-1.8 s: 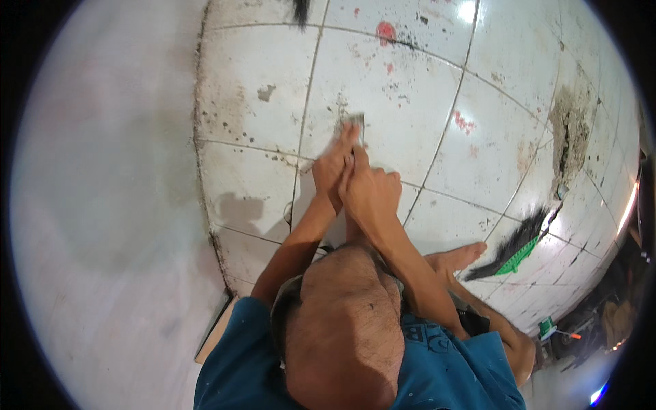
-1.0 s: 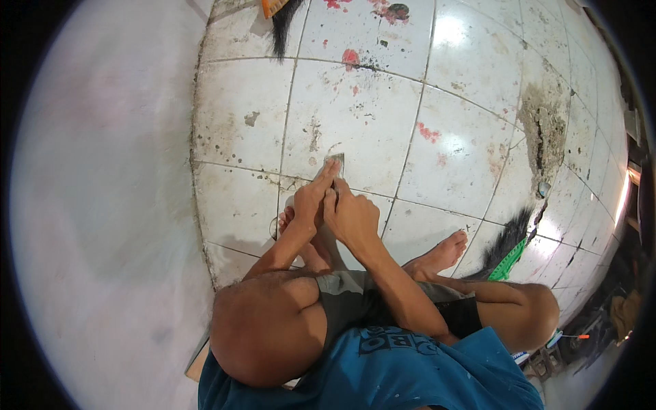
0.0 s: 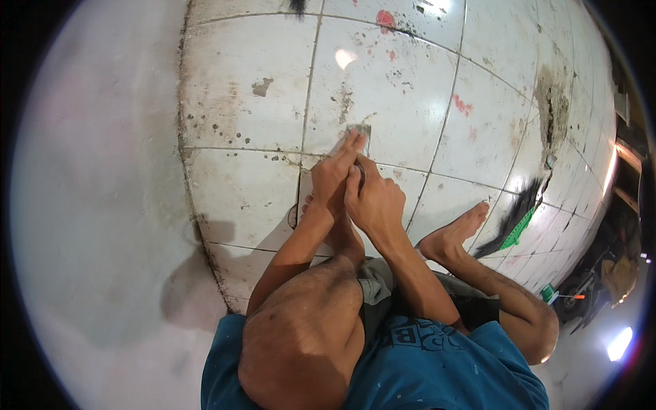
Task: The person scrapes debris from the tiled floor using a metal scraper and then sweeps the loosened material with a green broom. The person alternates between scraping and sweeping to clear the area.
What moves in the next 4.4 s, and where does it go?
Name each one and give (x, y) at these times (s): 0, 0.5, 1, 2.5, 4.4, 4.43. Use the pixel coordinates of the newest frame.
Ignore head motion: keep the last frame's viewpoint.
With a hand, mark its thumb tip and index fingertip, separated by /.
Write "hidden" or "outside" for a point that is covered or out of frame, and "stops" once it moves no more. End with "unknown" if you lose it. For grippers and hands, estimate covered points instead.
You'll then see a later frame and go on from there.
metal scraper with wooden handle: (360, 154) (360, 147) (361, 134) (365, 137) (358, 144) (358, 140)
left hand: (356, 158)/(362, 132) (359, 152)/(362, 124) (359, 142)/(363, 118) (361, 140)/(365, 116) (360, 159)/(363, 133) (359, 157)/(362, 131)
right hand: (354, 167)/(359, 158) (354, 155)/(358, 149) (358, 148)/(361, 146) (360, 143)/(365, 141) (359, 166)/(362, 161) (357, 164)/(362, 159)

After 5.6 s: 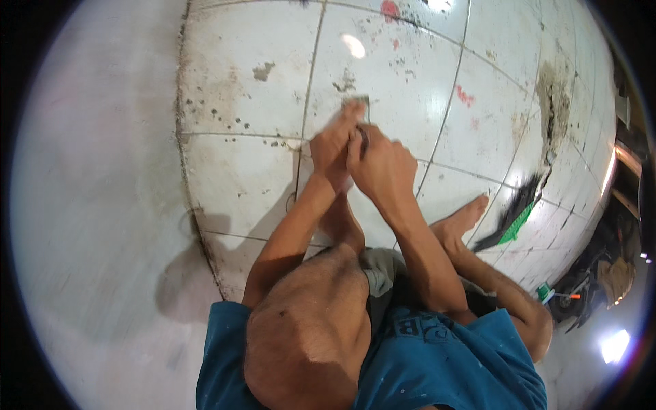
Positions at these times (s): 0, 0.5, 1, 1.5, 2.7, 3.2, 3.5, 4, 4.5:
metal scraper with wooden handle: (360, 124) (360, 130) (359, 146) (359, 136) (330, 123) (334, 150) (337, 159) (327, 154) (334, 138)
left hand: (359, 128)/(362, 102) (359, 139)/(362, 113) (359, 146)/(360, 118) (358, 141)/(361, 115) (331, 138)/(331, 109) (337, 150)/(333, 123) (338, 163)/(333, 133) (330, 157)/(323, 129) (334, 143)/(334, 118)
right hand: (357, 140)/(364, 137) (357, 145)/(363, 141) (354, 151)/(360, 147) (355, 146)/(362, 144) (329, 145)/(334, 138) (331, 162)/(337, 156) (331, 171)/(337, 163) (327, 173)/(330, 164) (333, 148)/(338, 146)

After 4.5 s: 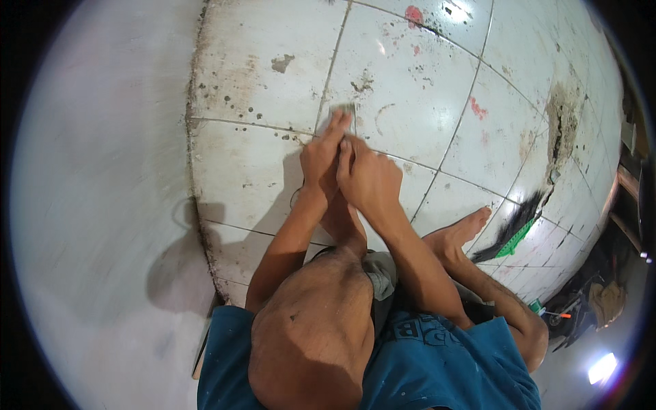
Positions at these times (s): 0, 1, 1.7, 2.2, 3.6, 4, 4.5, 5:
metal scraper with wooden handle: (346, 133) (375, 146) (374, 130) (361, 99) (338, 169) (337, 149) (218, 132) (230, 142)
green broom head with black bristles: (514, 233) (514, 233) (514, 233) (514, 233) (503, 227) (515, 226) (396, 159) (529, 120)
left hand: (346, 139)/(349, 113) (370, 142)/(375, 119) (369, 125)/(374, 102) (364, 112)/(365, 88) (372, 158)/(371, 146) (359, 139)/(356, 128) (235, 106)/(234, 101) (244, 119)/(246, 117)
right hand: (345, 143)/(350, 141) (370, 149)/(374, 145) (369, 133)/(372, 130) (361, 112)/(365, 115) (498, 238)/(495, 247) (517, 235)/(513, 235) (427, 194)/(425, 167) (525, 129)/(523, 128)

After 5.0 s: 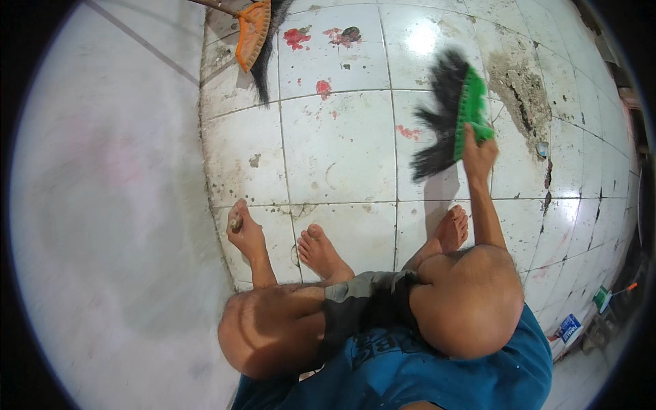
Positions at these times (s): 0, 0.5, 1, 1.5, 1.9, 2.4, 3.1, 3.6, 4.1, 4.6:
metal scraper with wooden handle: (236, 219) (245, 215) (255, 208) (254, 211) (264, 200) (262, 201) (264, 206) (262, 209) (255, 211) (262, 224)
green broom head with black bristles: (461, 113) (434, 149) (358, 160) (515, 107) (484, 145) (479, 165) (547, 140) (535, 136) (334, 193) (511, 100)
left hand: (240, 203)/(244, 201) (250, 197)/(252, 195) (262, 191)/(263, 188) (263, 192)/(265, 195) (272, 183)/(274, 183) (272, 185)/(272, 182) (276, 190)/(276, 188) (268, 194)/(267, 195) (260, 194)/(264, 196) (266, 211)/(266, 211)
right hand: (467, 123)/(470, 123) (452, 167)/(454, 168) (378, 173)/(382, 161) (517, 123)/(518, 124) (502, 167)/(507, 162) (503, 183)/(510, 175) (555, 175)/(562, 174) (545, 163)/(548, 161) (363, 192)/(375, 179) (524, 121)/(524, 125)

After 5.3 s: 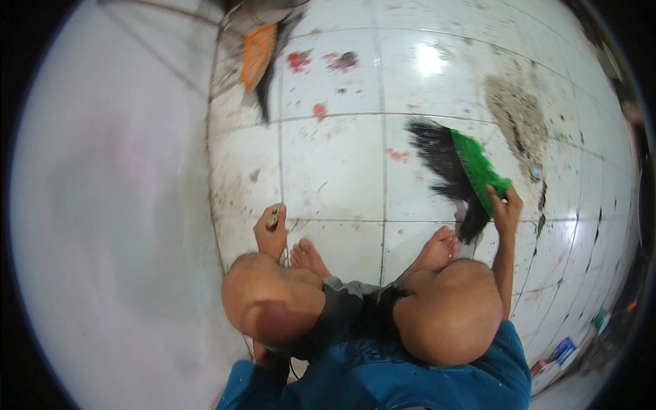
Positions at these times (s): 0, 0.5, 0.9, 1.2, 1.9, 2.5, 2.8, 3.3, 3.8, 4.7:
metal scraper with wooden handle: (274, 219) (280, 219) (252, 210) (294, 184) (367, 166) (326, 163) (320, 159) (317, 159) (321, 152) (330, 128)
green broom head with black bristles: (464, 171) (476, 167) (448, 168) (423, 178) (438, 184) stops
left hand: (281, 208)/(281, 206) (296, 207)/(295, 206) (272, 200)/(269, 195) (311, 185)/(315, 170) (373, 166)/(370, 154) (318, 168)/(320, 147) (316, 163)/(319, 144) (315, 164)/(318, 144) (318, 156)/(322, 134) (333, 135)/(335, 116)
right hand: (489, 188)/(495, 185) (498, 183)/(504, 189) (480, 182)/(480, 181) (458, 185)/(468, 184) (374, 178)/(391, 165) (318, 171)/(328, 160) (314, 159)/(324, 156) (309, 157)/(317, 159) (312, 155)/(323, 154) (324, 139)/(331, 136)

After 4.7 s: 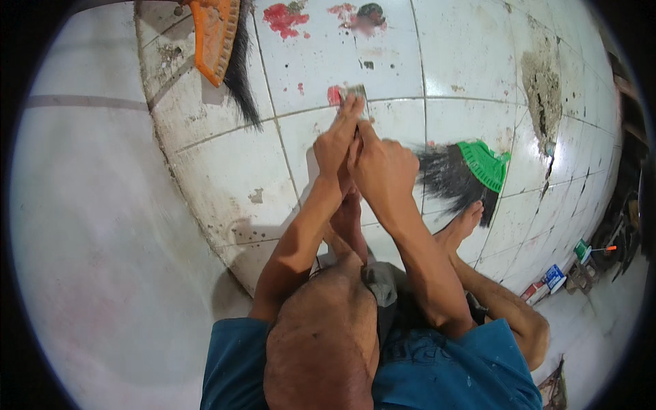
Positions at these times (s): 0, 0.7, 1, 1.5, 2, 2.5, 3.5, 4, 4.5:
metal scraper with wooden handle: (358, 118) (381, 122) (376, 106) (360, 112) (375, 101) (345, 121) (346, 112) (397, 123) (397, 123)
left hand: (364, 129)/(362, 100) (360, 143)/(360, 116) (339, 128)/(327, 106) (339, 126)/(328, 103) (339, 127)/(327, 103) (333, 130)/(321, 105) (328, 125)/(317, 100) (333, 127)/(324, 102) (306, 126)/(294, 103)
right hand: (358, 141)/(363, 132) (383, 131)/(385, 106) (375, 114)/(377, 77) (360, 121)/(361, 89) (364, 113)/(367, 83) (351, 129)/(349, 97) (345, 118)/(350, 86) (432, 116)/(433, 112) (539, 153)/(539, 152)

